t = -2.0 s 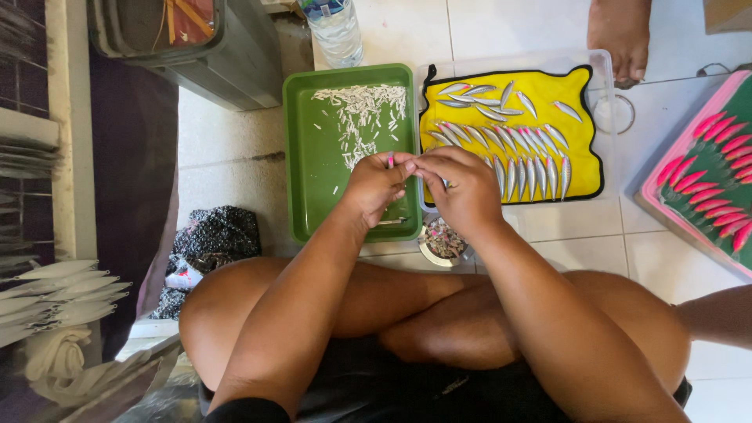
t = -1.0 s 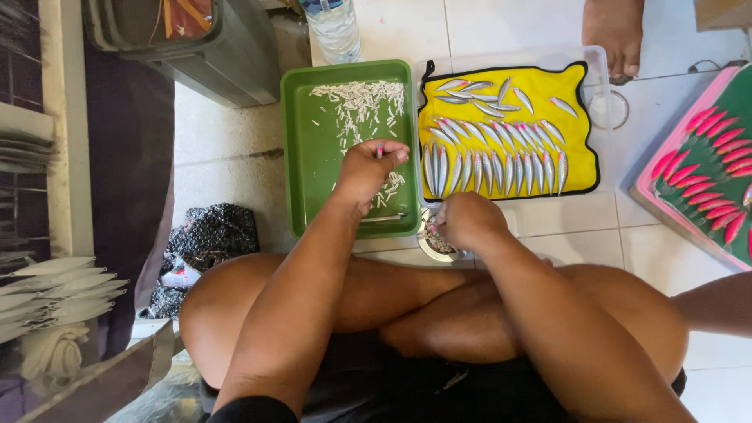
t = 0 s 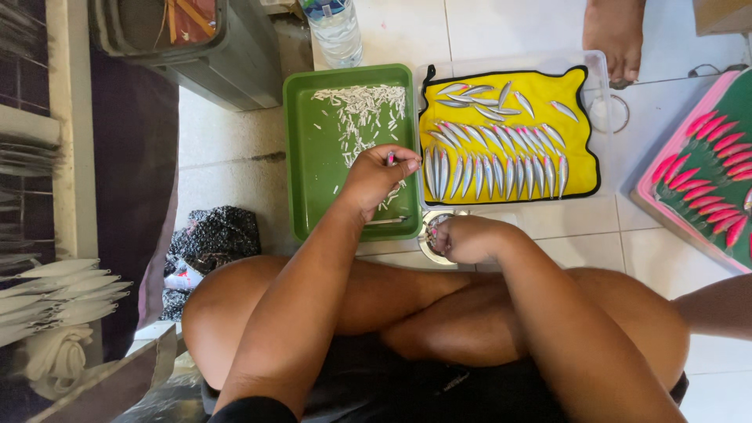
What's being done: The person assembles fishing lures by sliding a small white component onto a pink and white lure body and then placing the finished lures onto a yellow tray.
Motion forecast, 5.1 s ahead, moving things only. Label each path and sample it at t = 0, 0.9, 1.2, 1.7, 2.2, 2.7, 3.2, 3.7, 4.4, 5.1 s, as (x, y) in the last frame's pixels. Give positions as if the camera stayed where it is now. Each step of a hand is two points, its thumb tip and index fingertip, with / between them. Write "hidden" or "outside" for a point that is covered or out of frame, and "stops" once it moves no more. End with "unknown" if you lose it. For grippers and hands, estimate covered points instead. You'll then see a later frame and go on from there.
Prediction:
pink and white fishing lure: (390, 160) (404, 167) (405, 166) (409, 136) (422, 146) stops
small white strip: hidden (429, 177) (430, 175) (440, 153) hidden hidden hidden hidden hidden hidden
left hand: (419, 165)/(417, 157) (433, 177)/(433, 168) (433, 176)/(433, 167) (415, 144)/(427, 124) (422, 149)/(425, 138) (425, 151)/(428, 139) (427, 151)/(429, 137) (432, 154)/(432, 135) (430, 152)/(431, 134) (428, 149)/(427, 134)
right hand: (450, 251)/(441, 252) (436, 181)/(429, 183) (434, 182)/(429, 180) (445, 160)/(448, 154) (441, 152)/(442, 148) (442, 153)/(439, 152) (442, 152)/(437, 152) stops

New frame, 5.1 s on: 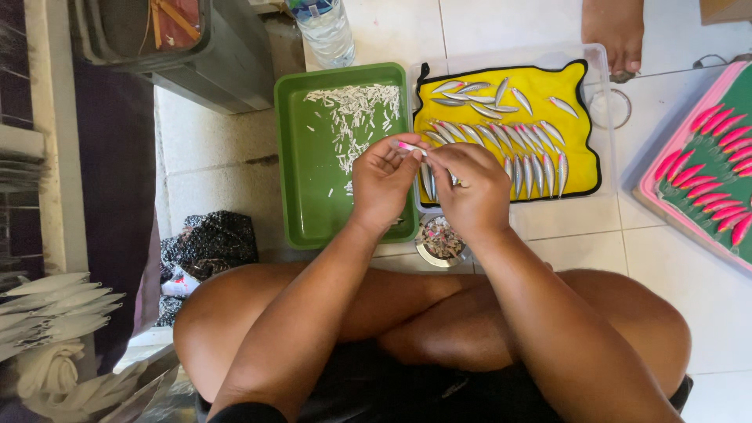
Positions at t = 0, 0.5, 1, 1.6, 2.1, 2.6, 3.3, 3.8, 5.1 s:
pink and white fishing lure: (412, 148) (412, 148) (417, 152) (418, 149) (419, 152) (424, 154) (425, 158) (422, 156) (394, 142)
left hand: (421, 152)/(420, 137) (420, 153)/(420, 136) (423, 159)/(426, 136) (420, 159)/(419, 121) (424, 162)/(424, 129) (420, 156)/(420, 123) (426, 159)/(425, 132) (425, 159)/(422, 131) (391, 143)/(390, 120)
right hand: (433, 155)/(424, 155) (433, 158)/(422, 155) (434, 156)/(436, 146) (425, 165)/(429, 155) (428, 165)/(431, 156) (429, 159)/(429, 154) (427, 161)/(428, 164) (425, 168)/(427, 161) (438, 200)/(422, 198)

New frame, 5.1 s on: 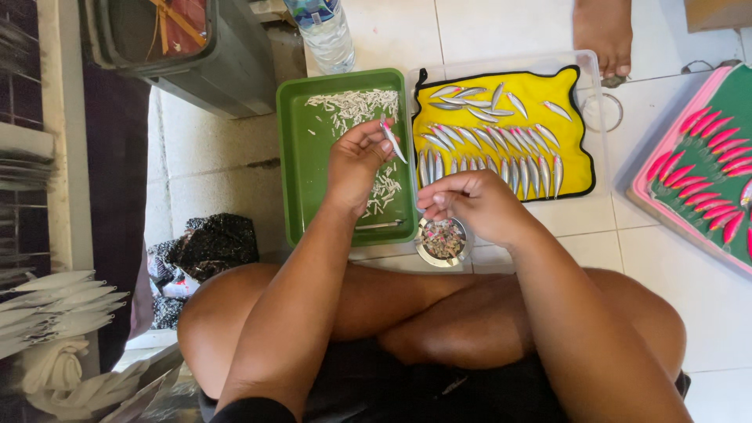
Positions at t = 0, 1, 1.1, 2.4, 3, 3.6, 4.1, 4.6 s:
pink and white fishing lure: (394, 142) (397, 146) (398, 146) (413, 166) (423, 167) (420, 164) stops
left hand: (391, 144)/(390, 121) (395, 148)/(392, 128) (396, 148)/(393, 128) (411, 164)/(411, 147) (423, 171)/(426, 156) (421, 165)/(422, 151) (422, 161)/(422, 141) (421, 165)/(424, 145)
right hand: (437, 198)/(421, 196) (453, 242)/(456, 229) (454, 242)/(457, 228) (442, 187)/(431, 182) (427, 172)/(424, 171) (424, 172)/(420, 166) (427, 168)/(422, 160) (427, 169)/(421, 159)

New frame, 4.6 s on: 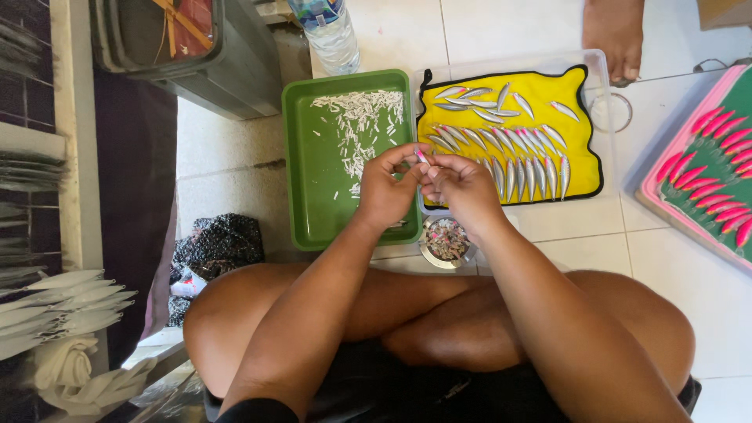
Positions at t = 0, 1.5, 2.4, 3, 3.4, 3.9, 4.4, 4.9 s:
pink and white fishing lure: (423, 160) (563, 130) (563, 136) stops
pink and white fishing lure: (565, 110) (565, 110) (564, 105) (555, 14) (539, 119) (454, 172) (429, 174) (438, 160)
small white strip: hidden hidden hidden hidden hidden (408, 177) (411, 190) (423, 176)
left hand: (425, 166)/(429, 146) (375, 139)/(374, 128) (373, 185)/(380, 178) (368, 190)/(375, 182) (363, 168)/(377, 167) (401, 182)/(403, 172) (408, 194)/(404, 187) (383, 177)/(393, 174)
right hand: (432, 170)/(426, 160) (579, 146)/(583, 150) (561, 131)/(572, 120) (548, 46)/(551, 34) (525, 148)/(523, 129) (443, 190)/(438, 192) (422, 192)/(424, 197) (439, 180)/(437, 186)

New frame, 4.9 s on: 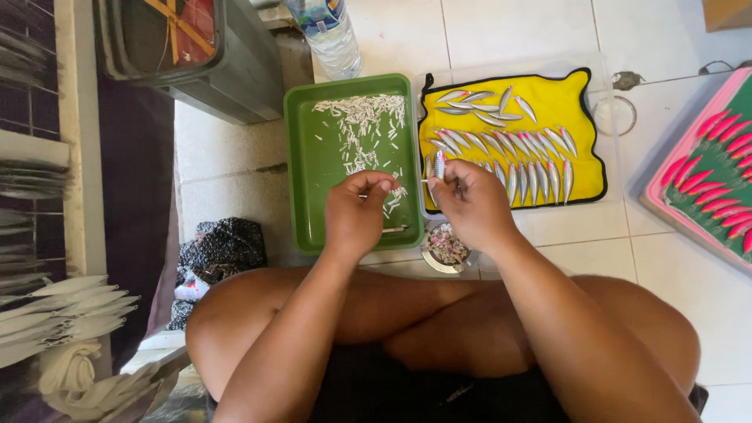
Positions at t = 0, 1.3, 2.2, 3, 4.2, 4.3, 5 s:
pink and white fishing lure: (439, 167) (426, 179) (391, 197) (390, 197) (361, 181) (365, 182) (370, 182)
small white strip: (425, 181) (417, 194) hidden hidden hidden hidden hidden
left hand: (385, 182)/(395, 179) (380, 171)/(382, 158) (415, 203)/(417, 198) (419, 199)/(418, 192) (387, 173)/(388, 168) (392, 174)/(391, 168) (397, 176)/(397, 172)
right hand: (441, 185)/(439, 192) (430, 197)/(432, 200) (423, 193)/(423, 194) (424, 187)/(412, 190) (450, 234)/(448, 236) (446, 242)/(450, 239) (454, 250)/(445, 246)

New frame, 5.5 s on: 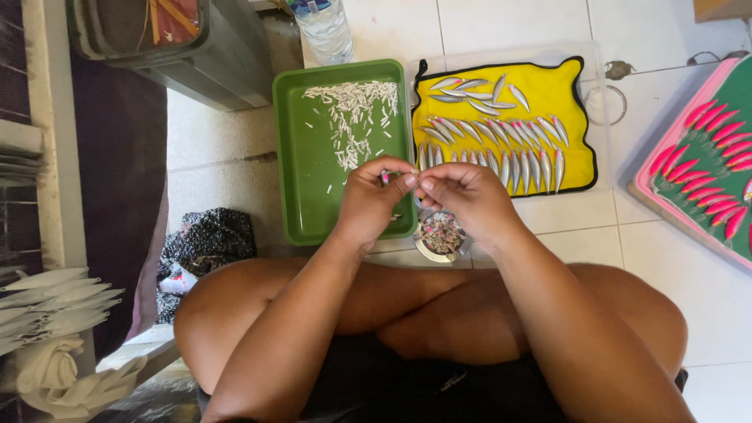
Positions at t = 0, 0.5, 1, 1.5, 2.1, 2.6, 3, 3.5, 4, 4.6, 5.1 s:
pink and white fishing lure: (385, 179) (384, 175) (386, 176) (392, 175) (400, 167) stops
left hand: (418, 177)/(415, 169) (418, 174)/(417, 170) (415, 177)/(412, 178) (412, 177)/(419, 171) (392, 160)/(399, 147) (401, 166)/(405, 157) (402, 166)/(406, 153) (407, 170)/(406, 149) (410, 171)/(405, 145) (411, 170)/(404, 142) (409, 168)/(401, 140)
right hand: (426, 185)/(417, 179) (424, 186)/(420, 181) (428, 185)/(417, 190) (426, 192)/(420, 192) (433, 169)/(434, 160) (426, 173)/(421, 171) (427, 172)/(419, 172) (427, 173)/(418, 172) (426, 172)/(421, 173) (422, 172)/(417, 172) (421, 171)/(414, 171)

